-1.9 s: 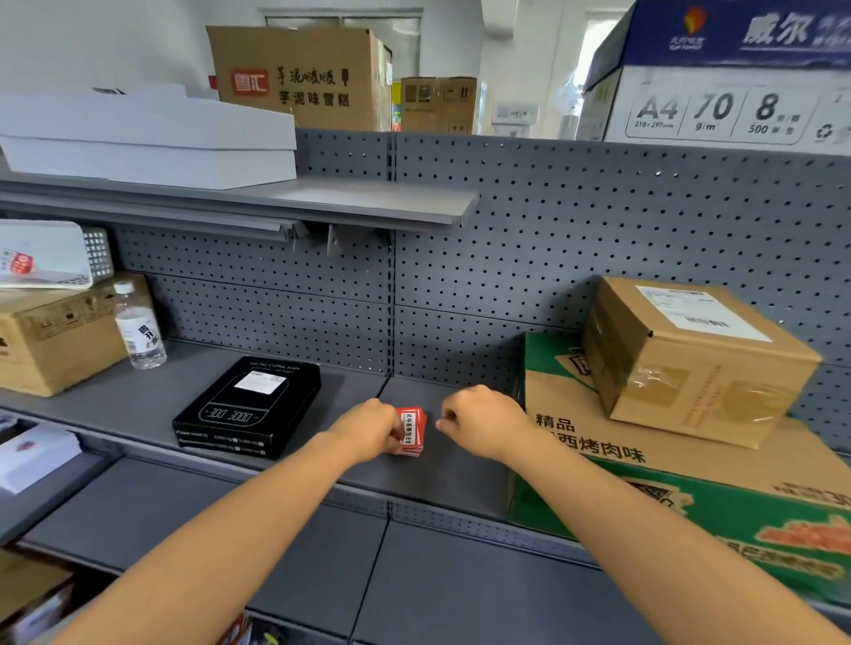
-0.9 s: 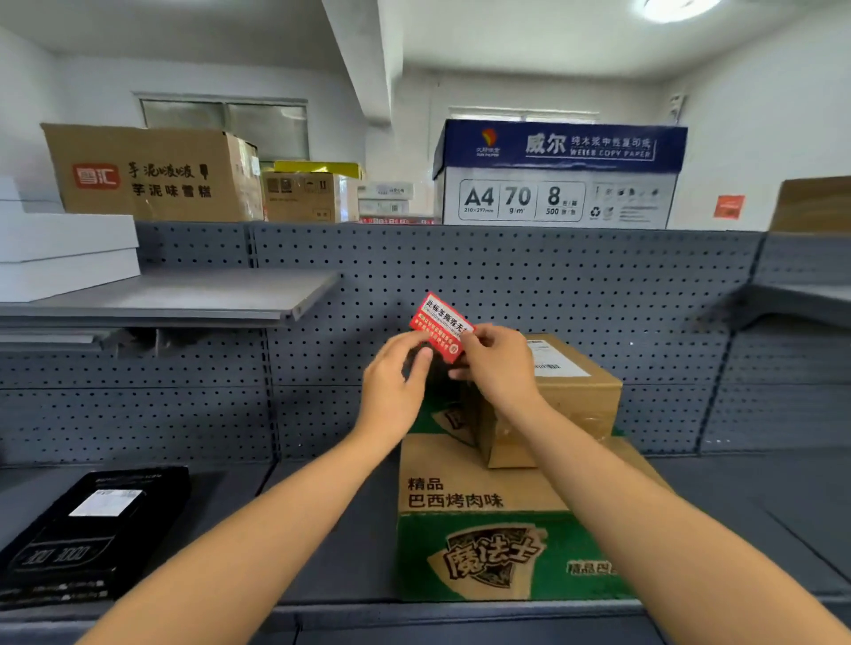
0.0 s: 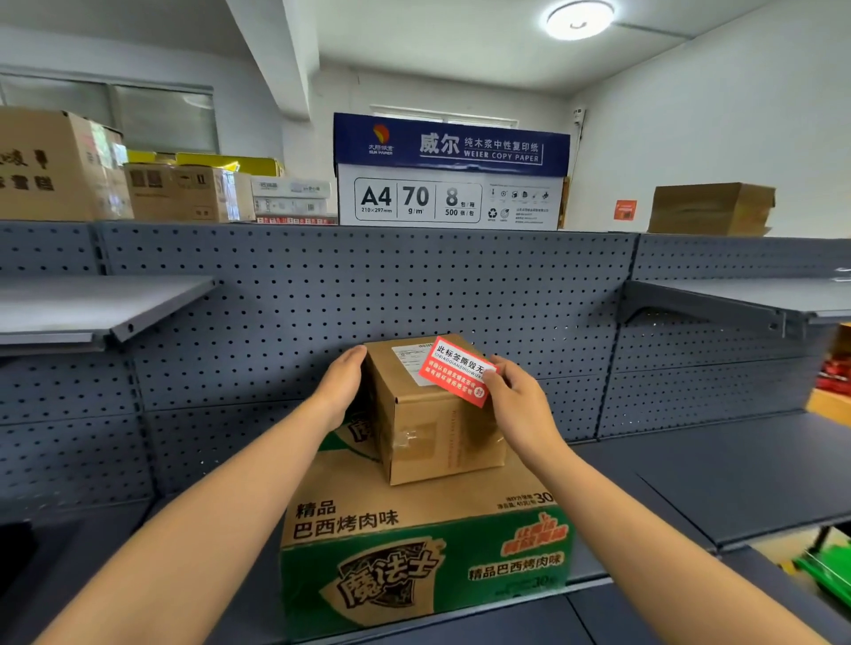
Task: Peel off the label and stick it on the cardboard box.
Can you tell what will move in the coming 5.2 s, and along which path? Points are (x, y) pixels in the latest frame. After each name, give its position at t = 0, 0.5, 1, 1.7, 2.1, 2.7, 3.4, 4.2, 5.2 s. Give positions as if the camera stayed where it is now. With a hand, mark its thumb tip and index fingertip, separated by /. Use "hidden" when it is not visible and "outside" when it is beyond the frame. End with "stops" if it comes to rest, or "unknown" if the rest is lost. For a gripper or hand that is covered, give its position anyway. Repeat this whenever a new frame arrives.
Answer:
small brown cardboard box: (436, 410) (391, 422) (388, 413) (430, 401) stops
red and white sticker label: (457, 370) (428, 362) (446, 328) (454, 384) (402, 445) (403, 431) (428, 441) (425, 442) (405, 398)
left hand: (362, 346)/(364, 348) (306, 364)/(315, 366) (351, 411)/(303, 370) (401, 392)/(373, 352) (395, 442)/(379, 397) (419, 457)/(413, 441) (425, 449)/(426, 439) (418, 439)/(425, 437) (363, 394)/(378, 394)
right hand: (489, 366)/(480, 365) (455, 356)/(445, 356) (473, 331)/(462, 338) (478, 370)/(471, 381) (438, 436)/(433, 446) (430, 451)/(420, 456) (434, 442)/(425, 445) (434, 436)/(424, 442) (508, 400)/(505, 405)

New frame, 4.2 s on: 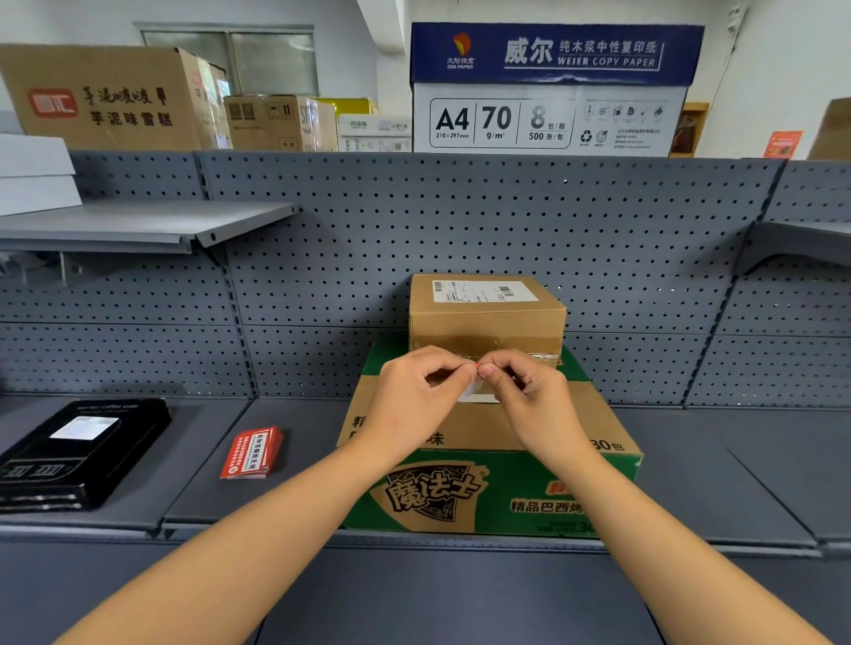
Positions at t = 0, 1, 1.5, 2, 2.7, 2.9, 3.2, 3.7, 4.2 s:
red and white sticker label: (475, 372) (459, 329) (508, 328) (595, 377) (562, 364) (544, 353) (508, 353) (495, 379) (490, 364)
white label backing paper: hidden (533, 341) (624, 349) (668, 451) (657, 471) stops
left hand: (466, 368)/(474, 367) (418, 320)/(433, 322) (489, 318)/(501, 314) (576, 360)/(582, 365) (546, 346)/(557, 354) (532, 334)/(546, 333) (490, 348)/(478, 332) (464, 375)/(467, 372) (465, 359)/(460, 356)
right hand: (484, 368)/(473, 372) (571, 342)/(566, 346) (665, 355)/(663, 356) (681, 441)/(678, 452) (588, 346)/(581, 363) (552, 337)/(546, 339) (524, 351)/(524, 334) (524, 375)/(527, 359) (518, 363)/(539, 361)

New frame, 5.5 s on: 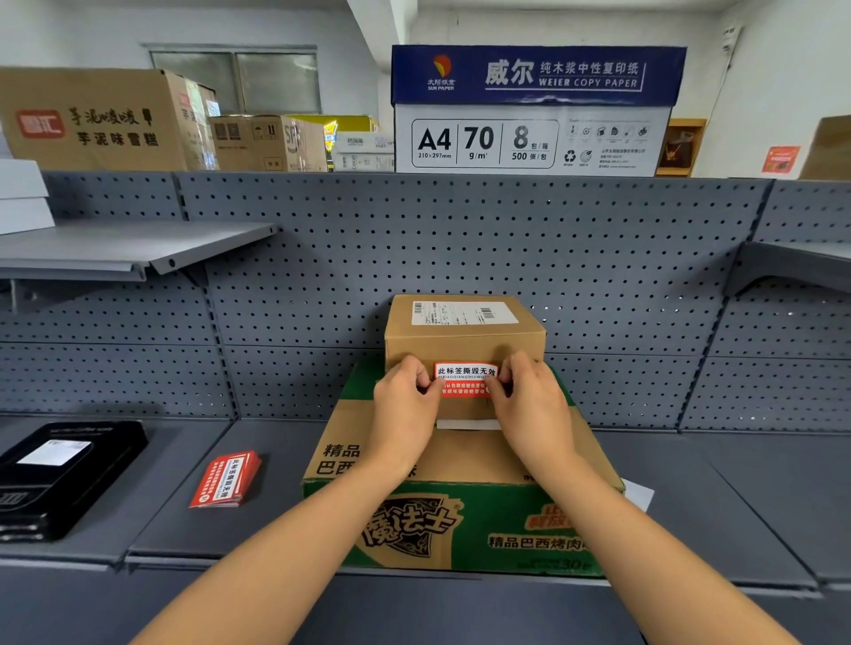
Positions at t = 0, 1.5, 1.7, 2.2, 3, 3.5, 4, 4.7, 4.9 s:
small brown cardboard box: (465, 354) (465, 354) (465, 354) (465, 354) (465, 354) (465, 354) (465, 354) (460, 385) (461, 384)
left hand: (439, 380)/(422, 392) (449, 374)/(425, 324) (461, 372)/(425, 324) (453, 363)/(423, 326) (457, 389)/(422, 326) (453, 390)/(423, 327) (447, 371)/(423, 324) (384, 324)/(387, 332) (385, 325)/(391, 337)
right hand: (486, 379)/(505, 385) (487, 379)/(509, 326) (477, 374)/(508, 327) (485, 367)/(511, 328) (471, 389)/(511, 333) (487, 386)/(513, 330) (495, 364)/(515, 330) (563, 328)/(552, 334) (557, 328)/(561, 322)

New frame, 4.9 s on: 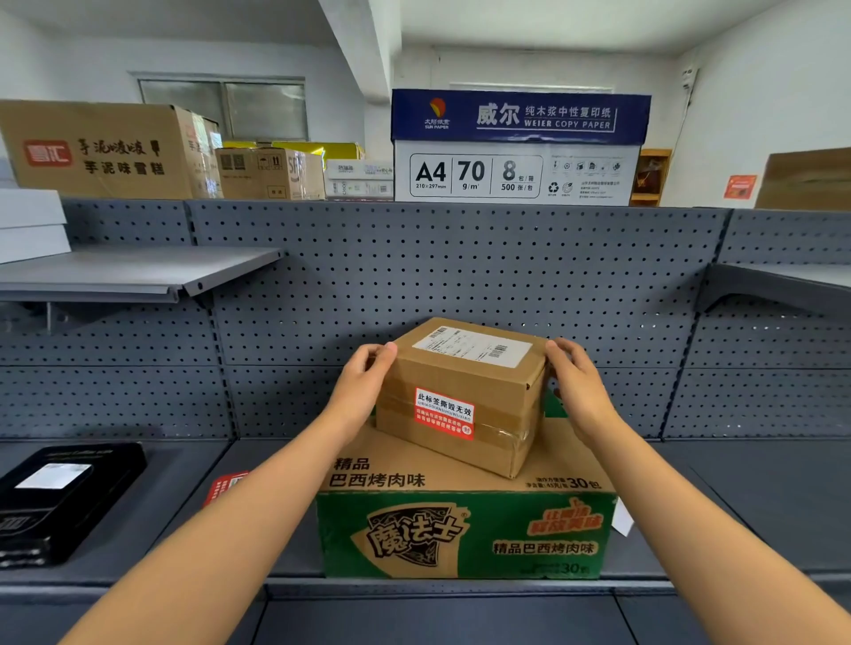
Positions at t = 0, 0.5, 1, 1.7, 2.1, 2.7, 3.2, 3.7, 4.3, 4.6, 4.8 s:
small brown cardboard box: (463, 396) (498, 409) (483, 417) (466, 399) (461, 387) stops
left hand: (391, 342)/(395, 354) (415, 326)/(410, 341) (446, 437)/(419, 342) (383, 357)/(394, 361) (385, 346)/(395, 349) (252, 365)/(255, 396) (183, 496)/(193, 482) (212, 528)/(208, 517) (206, 500)/(206, 501) (208, 506)/(210, 501) (216, 496)/(215, 497)
right hand: (549, 342)/(551, 337) (586, 361)/(565, 395) (525, 321)/(506, 333) (550, 357)/(540, 372) (544, 347)/(530, 359) (386, 316)/(376, 331) (220, 470)/(233, 474) (236, 501)/(251, 503) (244, 485)/(264, 489) (242, 483)/(266, 487) (248, 475)/(272, 485)

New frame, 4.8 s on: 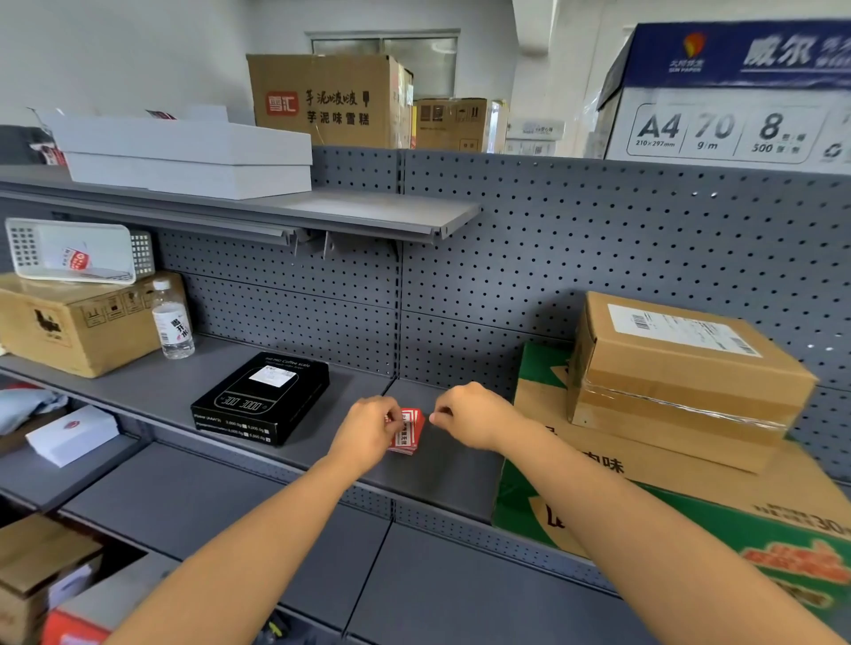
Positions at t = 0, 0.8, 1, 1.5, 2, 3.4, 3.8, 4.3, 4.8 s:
red and white sticker label: (406, 427) (601, 304) (650, 333) (695, 340) (691, 336) (683, 340) (674, 353) (678, 356) (702, 347)
left hand: (395, 424)/(396, 426) (607, 330)/(601, 308) (651, 342)/(651, 329) (692, 343)/(695, 336) (689, 341)/(696, 338) (681, 335)/(695, 338) (681, 333)/(694, 337) (682, 340)/(695, 343) (697, 353)/(707, 345)
right hand: (432, 414)/(450, 428) (627, 313)/(608, 329) (672, 334)/(653, 345) (717, 338)/(703, 345) (713, 338)/(698, 339) (711, 342)/(698, 344) (713, 344)/(703, 347) (715, 347)/(704, 353) (728, 350)/(714, 359)

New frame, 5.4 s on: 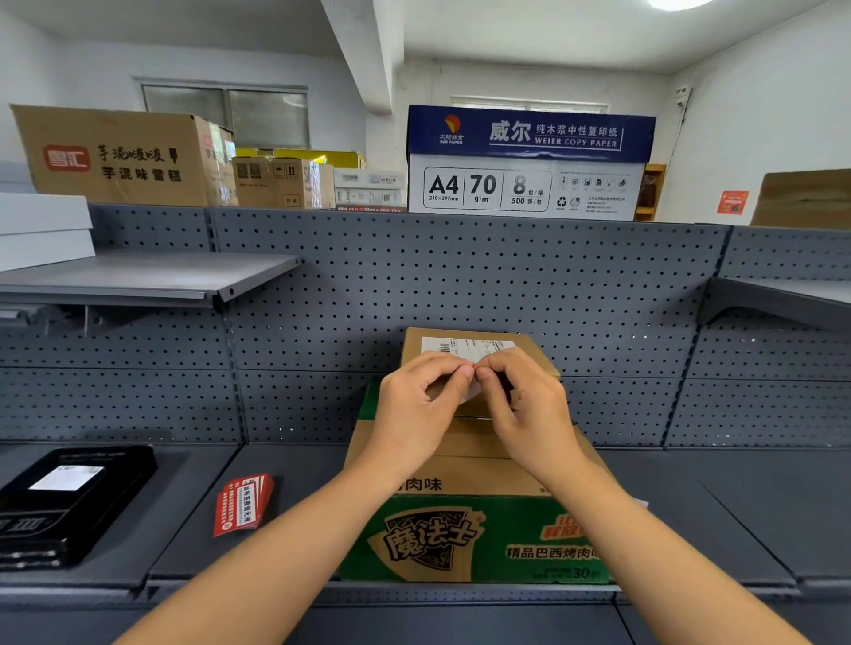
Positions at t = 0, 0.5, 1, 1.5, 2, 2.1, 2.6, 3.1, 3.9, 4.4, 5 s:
red and white sticker label: (473, 378) (472, 382) (473, 388) (476, 389) (477, 386) (480, 380) (490, 367) (494, 378) (506, 380) (484, 361) (506, 350)
white label backing paper: hidden hidden hidden hidden hidden hidden hidden hidden hidden (527, 363) (620, 379)
left hand: (464, 371)/(472, 367) (463, 378)/(472, 369) (465, 374)/(476, 371) (468, 374)/(478, 373) (467, 370)/(477, 373) (473, 374)/(482, 370) (481, 376)/(486, 364) (482, 374)/(489, 373) (490, 373)/(499, 378) (455, 353)/(474, 351) (482, 349)/(482, 344)
right hand: (483, 371)/(478, 378) (482, 372)/(481, 386) (484, 373)/(482, 387) (484, 374)/(484, 390) (488, 369)/(486, 384) (491, 368)/(488, 376) (494, 368)/(490, 377) (501, 372)/(500, 390) (510, 377)/(509, 390) (549, 356)/(539, 361) (650, 387)/(647, 384)

